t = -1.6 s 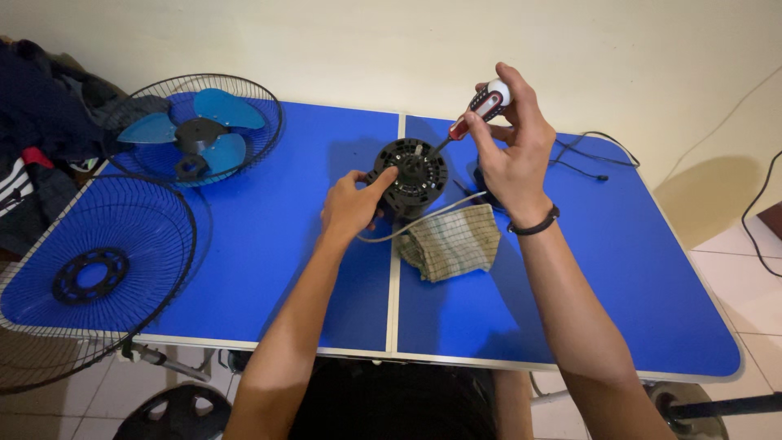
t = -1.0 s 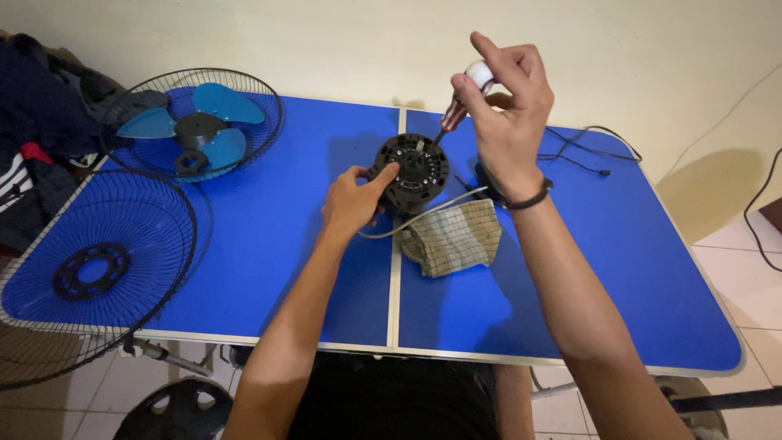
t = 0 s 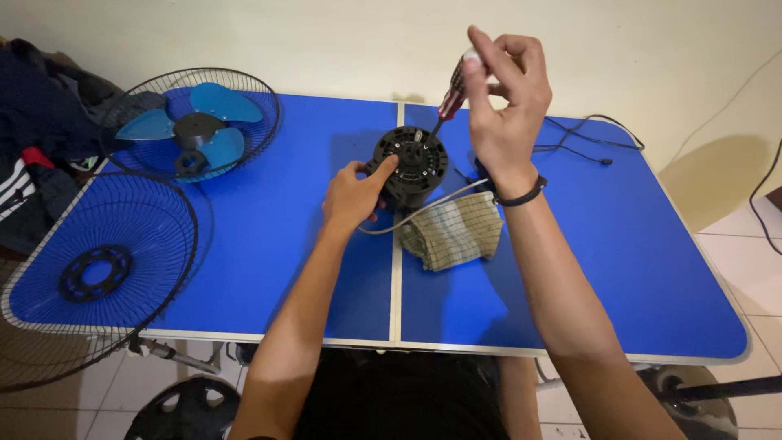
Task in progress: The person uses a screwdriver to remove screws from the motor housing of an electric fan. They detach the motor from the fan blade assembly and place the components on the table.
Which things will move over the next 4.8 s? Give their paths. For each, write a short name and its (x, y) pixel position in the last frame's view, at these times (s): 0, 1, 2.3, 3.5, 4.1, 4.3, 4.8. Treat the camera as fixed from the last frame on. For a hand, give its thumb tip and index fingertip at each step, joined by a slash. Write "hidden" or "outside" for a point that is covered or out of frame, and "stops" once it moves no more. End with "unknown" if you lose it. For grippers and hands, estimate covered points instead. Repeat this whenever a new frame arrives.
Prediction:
screwdriver with stars-and-stripes handle: (455, 95) (442, 103) (445, 116) (461, 120) (469, 111) (454, 118) (462, 112)
right hand: (469, 63)/(472, 30) (453, 84)/(445, 54) (469, 95)/(454, 76) (486, 99)/(491, 78) (496, 91)/(494, 61) (477, 90)/(473, 63) (490, 89)/(488, 62)

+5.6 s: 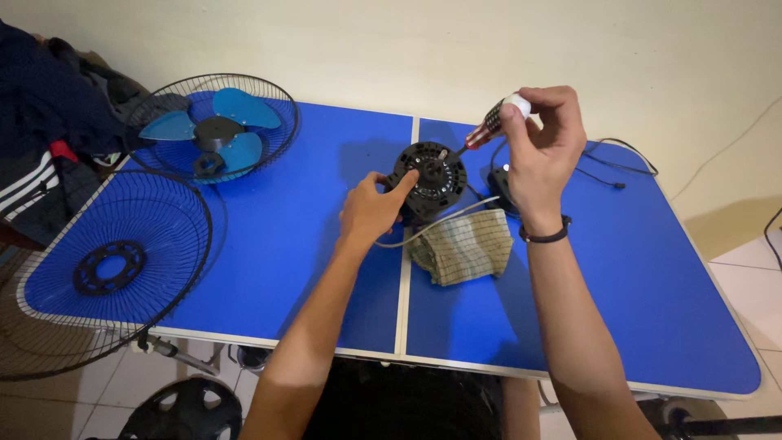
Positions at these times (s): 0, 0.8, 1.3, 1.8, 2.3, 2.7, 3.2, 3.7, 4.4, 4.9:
screwdriver with stars-and-stripes handle: (484, 131) (483, 128) (483, 127) (483, 119) (468, 106) (462, 102) (451, 93) (451, 91) (459, 92) (452, 97)
left hand: (417, 174)/(393, 186) (424, 178)/(397, 187) (424, 176)/(397, 187) (418, 171)/(393, 184) (413, 165)/(394, 192) (408, 164)/(393, 199) stops
right hand: (507, 105)/(523, 91) (501, 98)/(504, 72) (507, 104)/(513, 74) (494, 86)/(513, 74) (483, 64)/(495, 59) (470, 54)/(476, 33) (450, 59)/(458, 30) (448, 54)/(457, 34) (455, 51)/(475, 37) (450, 49)/(472, 40)

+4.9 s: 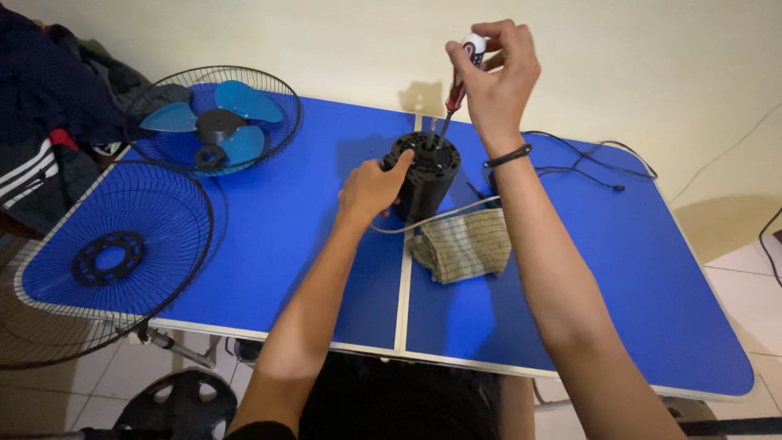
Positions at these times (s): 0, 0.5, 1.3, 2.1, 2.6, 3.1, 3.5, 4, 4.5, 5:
black fan motor: (423, 175) (425, 175) (424, 172) (405, 166) (375, 169) (378, 171) (370, 168) stops
screwdriver with stars-and-stripes handle: (457, 89) (458, 90) (461, 93) (512, 143) (463, 198) (460, 209) stops
left hand: (411, 151)/(395, 192) (413, 151)/(397, 193) (415, 151)/(397, 189) (416, 200)/(385, 166) (394, 200)/(348, 150) (396, 209)/(362, 155) (388, 192)/(343, 151) stops
right hand: (456, 41)/(479, 33) (460, 41)/(473, 26) (458, 38)/(487, 42) (532, 135)/(537, 135) (476, 203)/(481, 194) (472, 210)/(477, 203) (470, 213)/(471, 205) stops

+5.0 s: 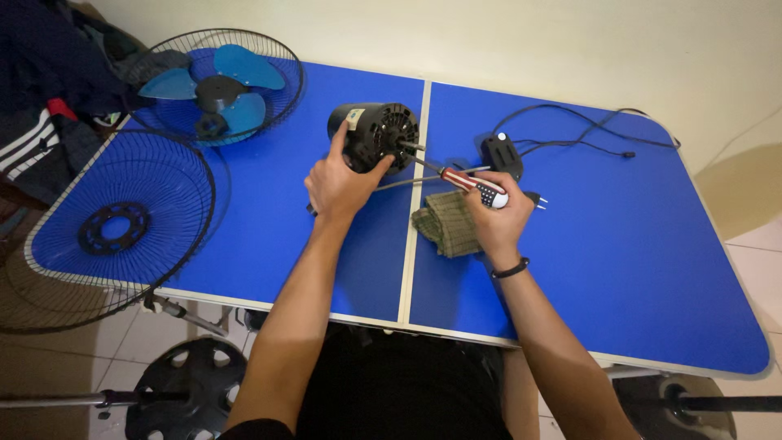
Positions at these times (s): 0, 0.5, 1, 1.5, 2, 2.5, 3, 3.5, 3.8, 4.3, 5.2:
screwdriver with stars-and-stripes handle: (461, 180) (461, 178) (446, 186) (451, 188) (448, 190) (454, 184) (452, 183) (451, 182) (449, 182) (444, 188) (452, 181)
left hand: (390, 160)/(344, 119) (390, 162)/(345, 123) (389, 163)/(345, 121) (388, 168)/(345, 123) (385, 172)/(347, 124) stops
right hand: (473, 186)/(478, 177) (473, 187)/(480, 175) (455, 204)/(459, 183) (453, 198)/(467, 185) (453, 191)/(457, 194) (459, 190)/(472, 179) (455, 190)/(465, 180) (453, 191)/(465, 181) (453, 191)/(464, 181) (449, 194)/(459, 183) (466, 181)/(461, 185)

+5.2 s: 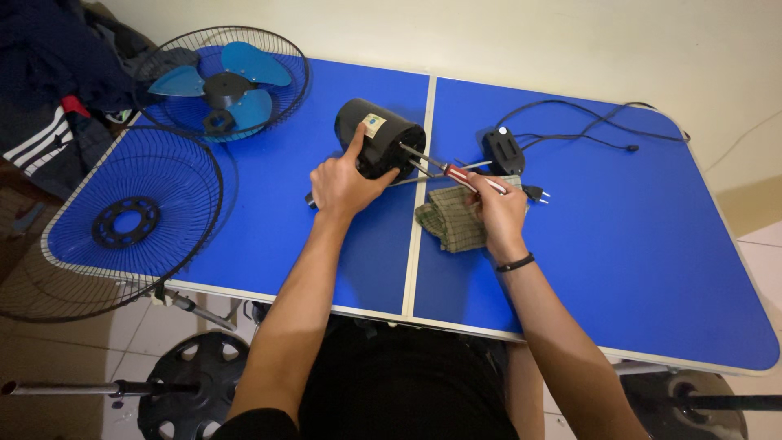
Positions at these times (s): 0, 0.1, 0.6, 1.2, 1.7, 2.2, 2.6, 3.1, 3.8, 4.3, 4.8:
right hand: (473, 175)/(468, 179) (473, 175)/(469, 179) (474, 175)/(469, 178) (447, 190)/(462, 181) (456, 186)/(468, 177) (465, 179)/(478, 174) (463, 180)/(476, 174) (462, 179)/(476, 174) (462, 179)/(475, 174) (467, 178)/(473, 177) (481, 172)/(477, 186)

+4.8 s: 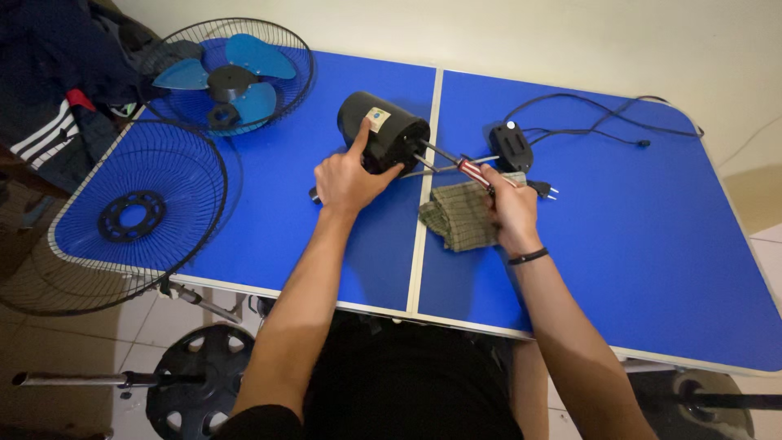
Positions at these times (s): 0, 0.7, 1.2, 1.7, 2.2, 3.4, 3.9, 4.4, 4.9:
black fan motor: (384, 130) (384, 129) (385, 128) (385, 129) (384, 128) (385, 128) (397, 127) (412, 113) (406, 120)
screwdriver with stars-and-stripes handle: (470, 170) (448, 196) (444, 196) (444, 196) (447, 193) (490, 170) (467, 182) (476, 192) (484, 199)
left hand: (399, 167)/(366, 118) (399, 170)/(369, 113) (402, 166)/(368, 115) (403, 165)/(368, 116) (401, 164)/(369, 115) (402, 172)/(341, 118) (404, 159)/(356, 121) (410, 123)/(398, 135) (407, 156)/(372, 128)
right hand: (486, 167)/(482, 181) (451, 206)/(463, 190) (445, 207)/(456, 192) (447, 209)/(456, 193) (449, 200)/(457, 193) (498, 194)/(502, 179) (472, 203)/(479, 180) (479, 214)/(488, 196) (482, 218)/(500, 204)

